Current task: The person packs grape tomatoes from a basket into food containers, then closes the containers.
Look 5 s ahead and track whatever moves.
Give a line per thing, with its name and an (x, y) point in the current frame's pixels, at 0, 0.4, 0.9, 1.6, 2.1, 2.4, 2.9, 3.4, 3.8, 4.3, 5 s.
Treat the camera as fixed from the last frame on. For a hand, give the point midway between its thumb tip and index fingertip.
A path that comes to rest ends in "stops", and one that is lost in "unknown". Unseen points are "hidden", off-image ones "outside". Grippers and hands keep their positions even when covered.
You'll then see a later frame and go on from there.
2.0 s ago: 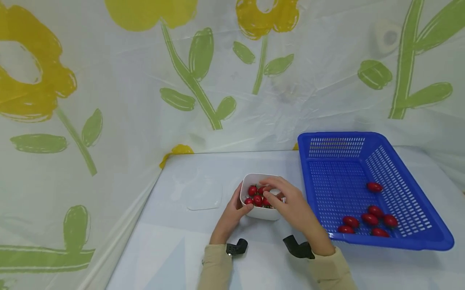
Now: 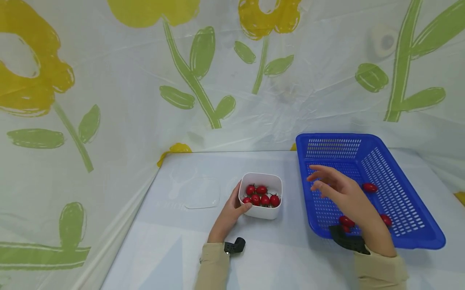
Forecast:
red grape tomato: (370, 188) (370, 188) hidden hidden (369, 185) (368, 185) (366, 186) (368, 185) (358, 193) (360, 197) (359, 186)
right hand: (313, 176) (320, 177) (334, 177) (356, 182) (362, 185) (362, 187) (362, 191) (360, 190) (357, 195) (356, 202) (356, 189)

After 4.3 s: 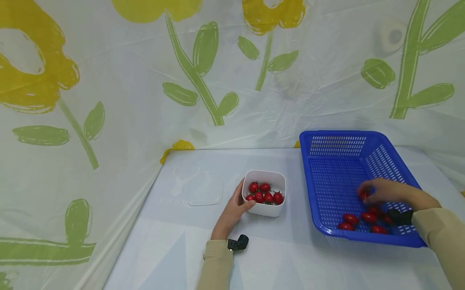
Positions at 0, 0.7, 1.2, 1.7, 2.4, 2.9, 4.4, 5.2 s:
red grape tomato: (364, 196) (363, 184) (354, 179) (337, 180) (312, 176) (301, 175) (277, 179) (279, 182)
right hand: (361, 201) (361, 187) (349, 183) (331, 182) (309, 176) (298, 173) (274, 179) (275, 182)

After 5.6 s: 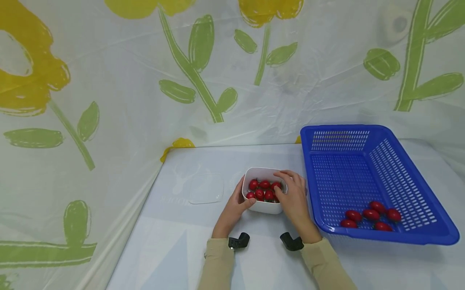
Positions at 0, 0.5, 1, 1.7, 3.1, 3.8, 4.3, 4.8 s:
right hand: (274, 181) (273, 179) (267, 182) (262, 188) (301, 201) (324, 203) (341, 208) (346, 213)

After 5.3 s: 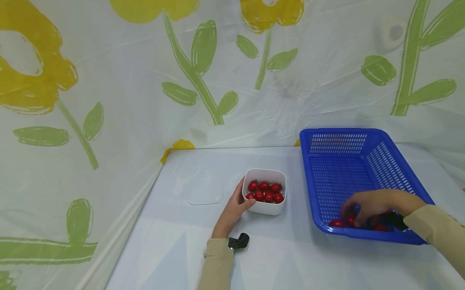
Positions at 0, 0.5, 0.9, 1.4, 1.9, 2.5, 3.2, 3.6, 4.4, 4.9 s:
red grape tomato: (350, 220) (350, 217) (346, 210) (340, 194) (340, 185) (335, 179) (330, 175) (321, 173) (307, 173) (302, 171)
right hand: (349, 225) (348, 222) (343, 214) (335, 198) (334, 187) (330, 180) (327, 177) (318, 175) (306, 171) (300, 167)

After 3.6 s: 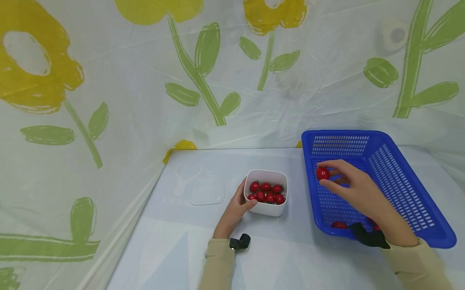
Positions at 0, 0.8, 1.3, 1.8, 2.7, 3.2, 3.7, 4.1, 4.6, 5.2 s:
red grape tomato: (323, 173) (308, 173) (303, 170) (297, 172) (270, 182) (268, 185) (267, 187) (269, 185) (261, 184) (261, 184)
right hand: (319, 175) (307, 171) (302, 167) (296, 170) (268, 182) (265, 186) (264, 189) (266, 185) (268, 184) (268, 181)

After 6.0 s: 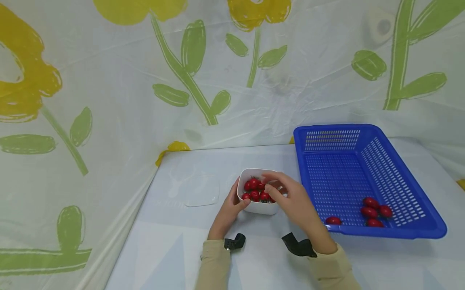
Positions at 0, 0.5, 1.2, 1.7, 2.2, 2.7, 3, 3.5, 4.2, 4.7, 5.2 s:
red grape tomato: (371, 203) (371, 203) (371, 203) (371, 203) (371, 203) (371, 203) (371, 203) (371, 203) (371, 203) (364, 198) (359, 186)
right hand: (263, 181) (270, 182) (281, 183) (298, 194) (314, 193) (333, 194) (347, 196) (361, 196) (364, 200) (361, 206) (355, 195)

